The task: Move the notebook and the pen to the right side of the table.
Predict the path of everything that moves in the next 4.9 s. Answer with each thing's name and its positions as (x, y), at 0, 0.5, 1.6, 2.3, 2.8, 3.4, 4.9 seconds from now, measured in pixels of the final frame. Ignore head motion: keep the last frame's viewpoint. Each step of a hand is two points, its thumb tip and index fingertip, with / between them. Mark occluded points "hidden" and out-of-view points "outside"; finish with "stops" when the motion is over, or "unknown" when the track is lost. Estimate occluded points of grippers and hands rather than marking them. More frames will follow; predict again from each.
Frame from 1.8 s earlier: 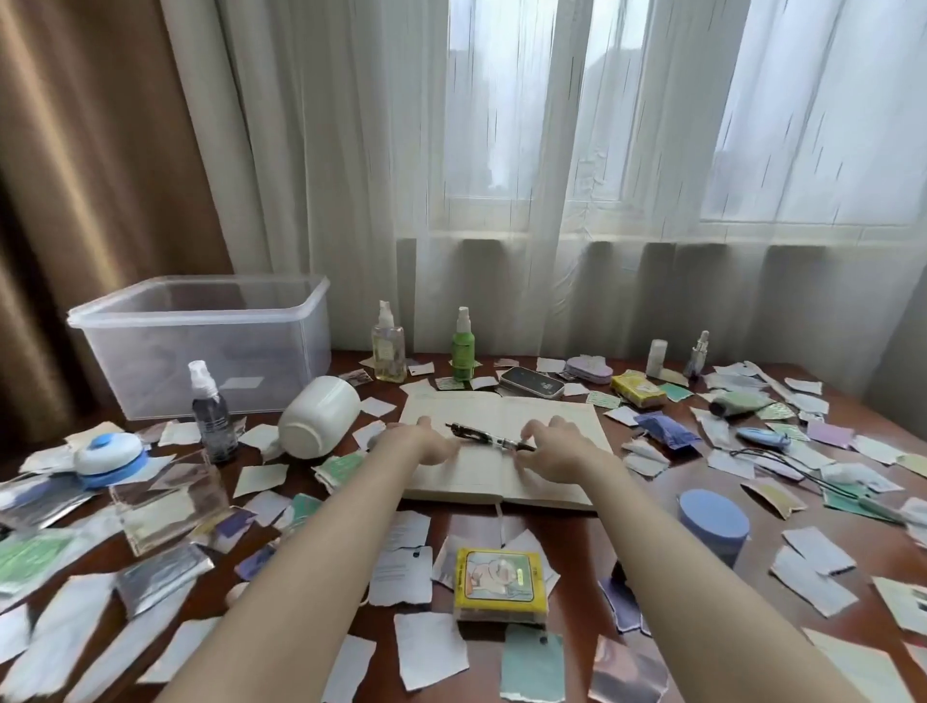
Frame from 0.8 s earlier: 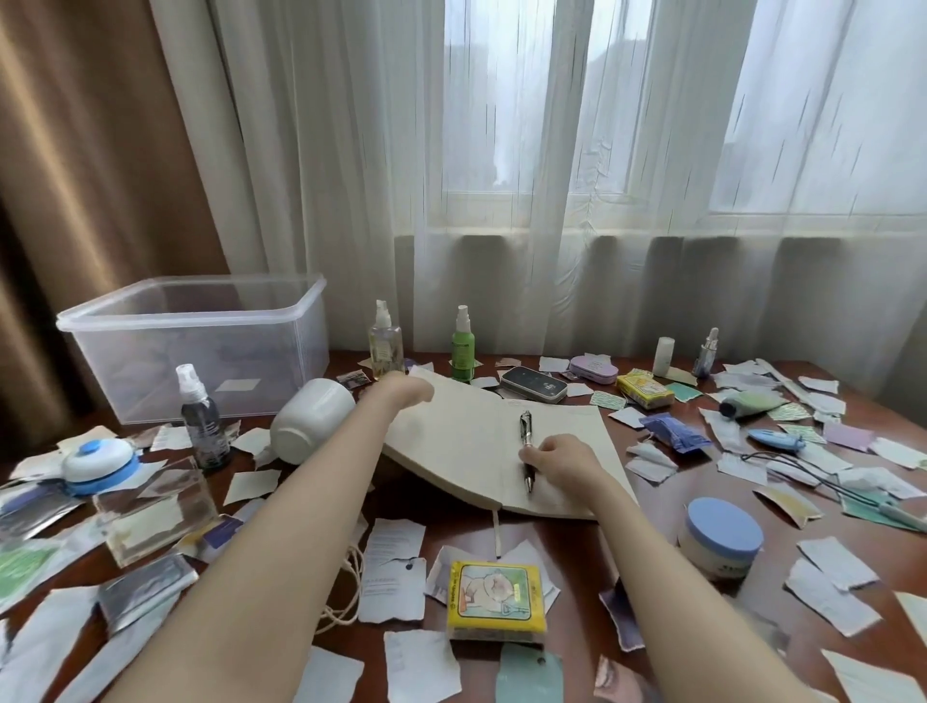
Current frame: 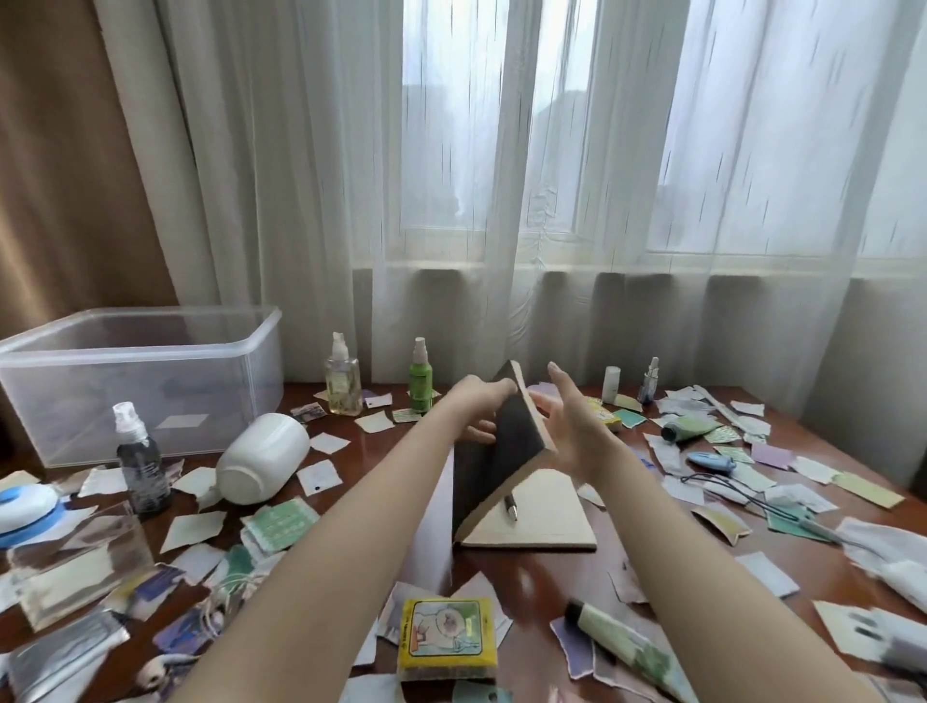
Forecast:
black-covered notebook: (510, 471) (522, 483) (524, 425) (685, 398) (880, 406) outside (926, 449)
left hand: (515, 387)/(503, 401) (500, 457)/(468, 456) (496, 399)/(494, 402) (643, 382)/(630, 393) (816, 409)/(777, 421) (863, 478)/(893, 477) (826, 480)/(816, 452)
right hand: (537, 370)/(509, 398) (543, 473)/(560, 462) (558, 415)/(554, 431) (700, 398)/(697, 398) (898, 395)/(903, 390) outside (926, 437)/(915, 410)

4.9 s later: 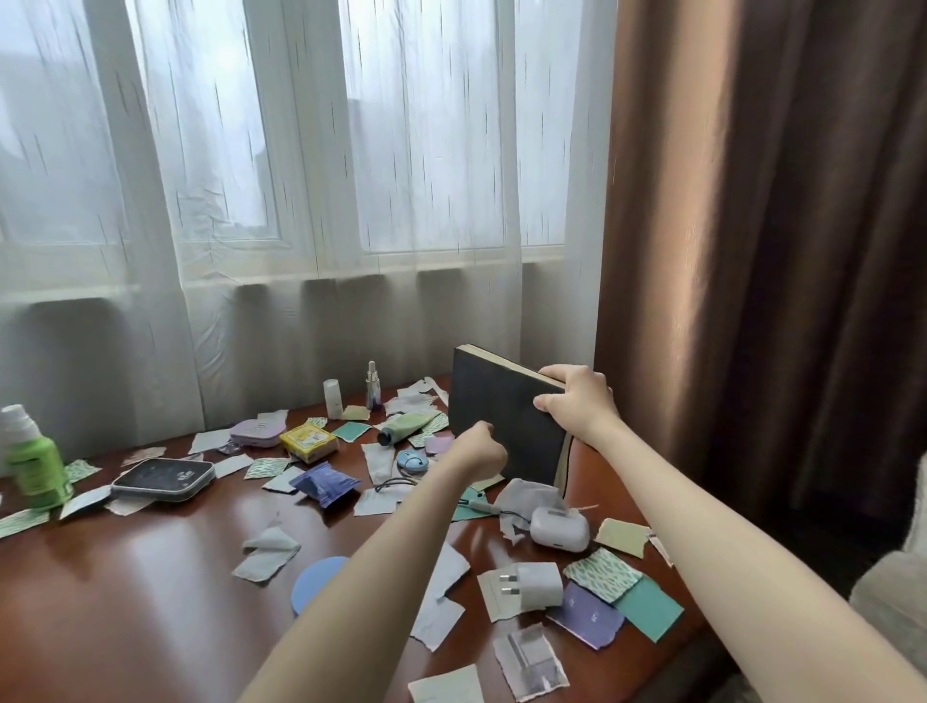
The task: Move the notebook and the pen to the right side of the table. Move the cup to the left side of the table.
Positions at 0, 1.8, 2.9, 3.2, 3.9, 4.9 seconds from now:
black-covered notebook: (510, 416) (541, 442) (539, 496) (539, 496) (539, 496) hidden
left hand: (487, 452)/(486, 425) (549, 487)/(537, 457) (387, 443)/(371, 406) (283, 469)/(268, 427) outside outside
right hand: (540, 395)/(534, 373) (592, 452)/(594, 449) (431, 437)/(427, 390) (324, 456)/(335, 404) (23, 541)/(50, 466) outside

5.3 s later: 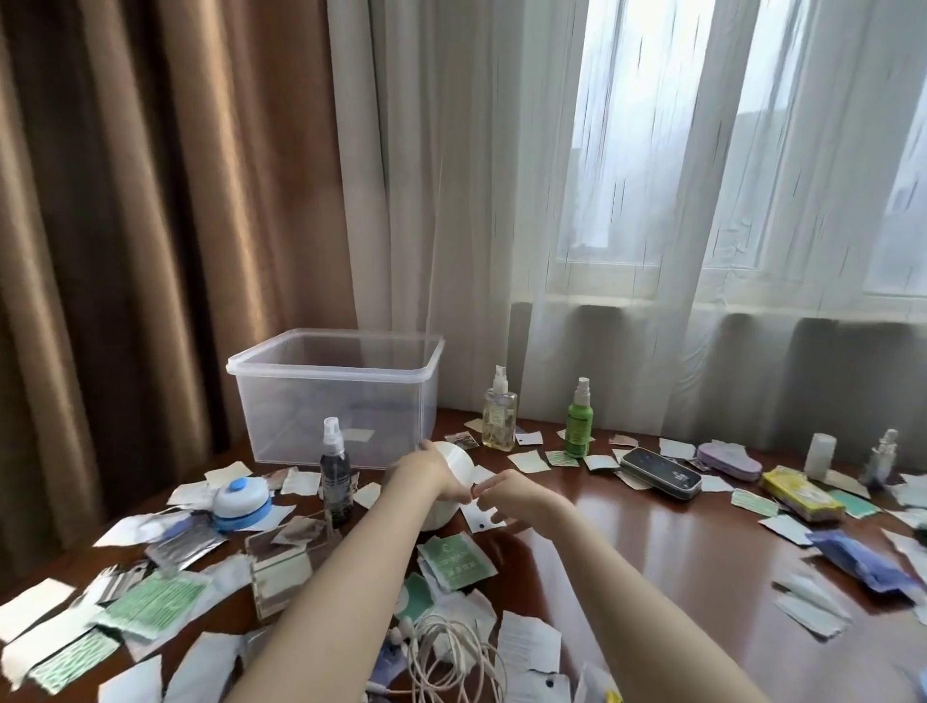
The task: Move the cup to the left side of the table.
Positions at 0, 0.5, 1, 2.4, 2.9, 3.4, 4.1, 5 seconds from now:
white mug: (449, 481) (463, 462) (500, 412) (194, 424) (128, 446) (96, 467) (158, 460) (188, 469)
left hand: (471, 497)/(415, 436) (497, 469)/(442, 433) (511, 423)/(480, 367) (217, 433)/(165, 390) (155, 450)/(82, 425) (126, 463)/(53, 451) (178, 460)/(110, 443) (206, 477)/(148, 452)
right hand: (483, 503)/(467, 497) (488, 466)/(482, 486) (527, 403)/(517, 395) (228, 404)/(231, 390) (212, 472)/(204, 445) (158, 513)/(160, 482) (193, 545)/(189, 509) (203, 550)/(202, 515)

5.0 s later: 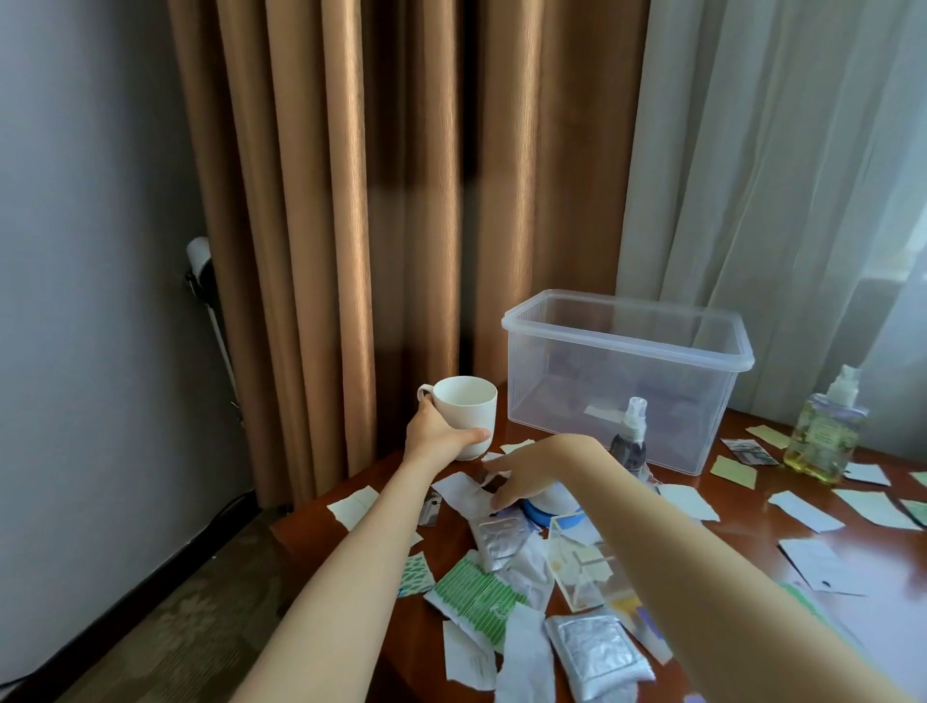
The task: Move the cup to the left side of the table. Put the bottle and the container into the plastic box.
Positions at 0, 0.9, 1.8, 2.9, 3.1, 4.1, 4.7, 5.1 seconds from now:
dark spray bottle with white cap: (629, 446) (629, 446) (629, 446) (628, 459) (636, 452) (760, 432) (789, 300) (792, 226)
round blue and white container: (550, 507) (550, 507) (550, 507) (558, 500) (562, 487) (660, 431) (696, 295) (722, 186)
left hand: (485, 428)/(434, 392) (470, 455)/(442, 406) (570, 463)/(564, 428) (578, 524)/(562, 469) (577, 503)/(562, 454) (667, 449)/(646, 400) (689, 317)/(659, 296) (701, 249)/(660, 233)
right hand: (490, 502)/(480, 465) (507, 501)/(489, 457) (639, 405)/(608, 394) (606, 465)/(619, 443) (614, 458)/(628, 440) (719, 442)/(732, 416) (759, 300)/(763, 300) (752, 243)/(755, 241)

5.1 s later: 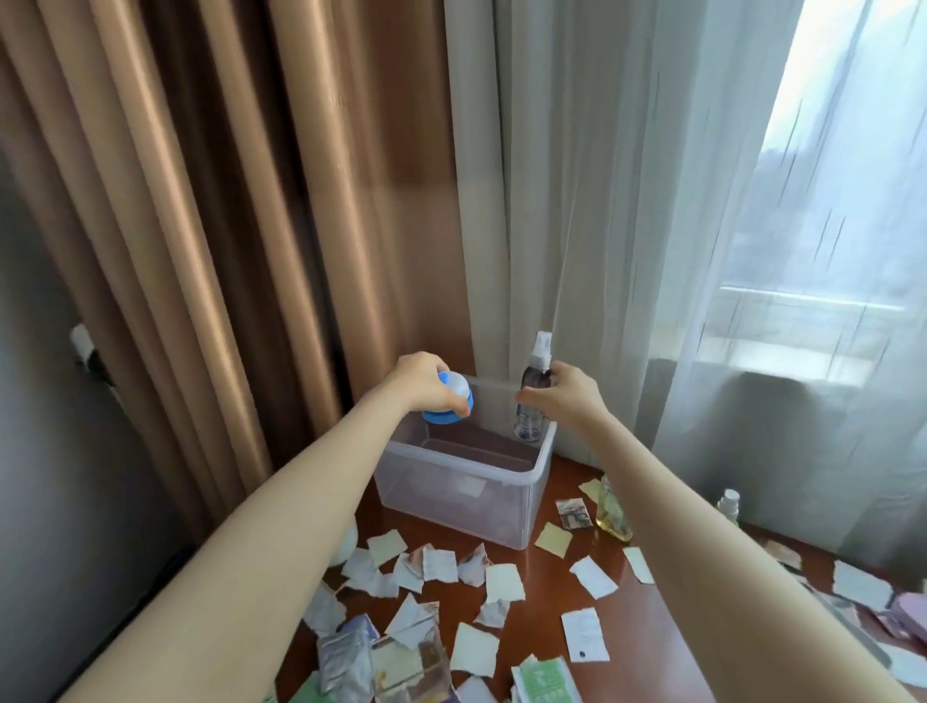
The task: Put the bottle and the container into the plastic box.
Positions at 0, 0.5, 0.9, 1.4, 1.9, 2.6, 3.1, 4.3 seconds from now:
dark spray bottle with white cap: (535, 388) (510, 367) (473, 374) (445, 404) (436, 414) (425, 410) stops
round blue and white container: (448, 397) (399, 375) (381, 359) (376, 390) (382, 385) (382, 385) (410, 395) (436, 431)
left hand: (470, 408)/(452, 379) (428, 394)/(407, 361) (414, 388)/(406, 362) (408, 436)/(415, 411) (405, 434)/(421, 435) (412, 439)/(431, 432) (414, 439)/(428, 433) (432, 450)/(436, 458)
right hand: (517, 392)/(529, 378) (496, 377)/(503, 366) (463, 383)/(469, 379) (439, 415)/(445, 411) (428, 425)/(438, 421) (441, 440)/(444, 437) (438, 467)/(454, 455) (464, 465)/(450, 447)

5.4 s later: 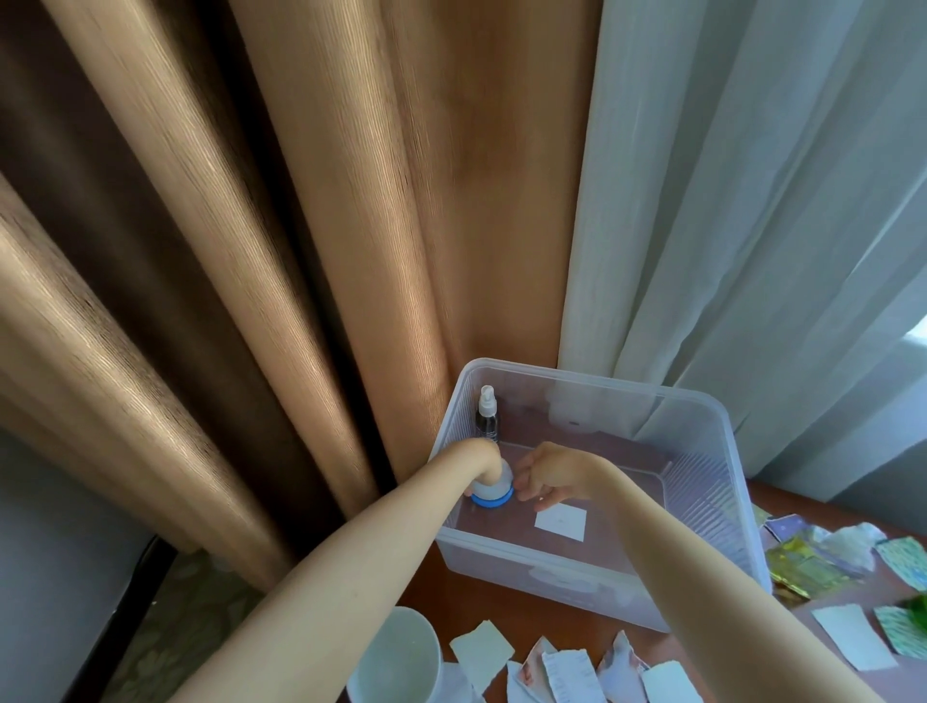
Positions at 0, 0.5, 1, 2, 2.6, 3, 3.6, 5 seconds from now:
clear bottle of yellow liquid: (814, 564) (814, 564) (814, 564) (814, 564) (814, 564) (821, 565) (813, 559) (497, 400)
green spray bottle: outside outside outside outside outside outside outside (572, 414)
left hand: (479, 470)/(472, 445) (486, 484)/(508, 485) (483, 474)/(493, 486) (614, 504)/(641, 514) (883, 561)/(894, 526) (900, 564)/(900, 515) (858, 554)/(868, 537) (504, 402)/(507, 363)
right hand: (528, 497)/(515, 479) (543, 526)/(526, 512) (542, 556)/(531, 529) (688, 568)/(655, 514) outside outside outside (582, 391)/(576, 374)

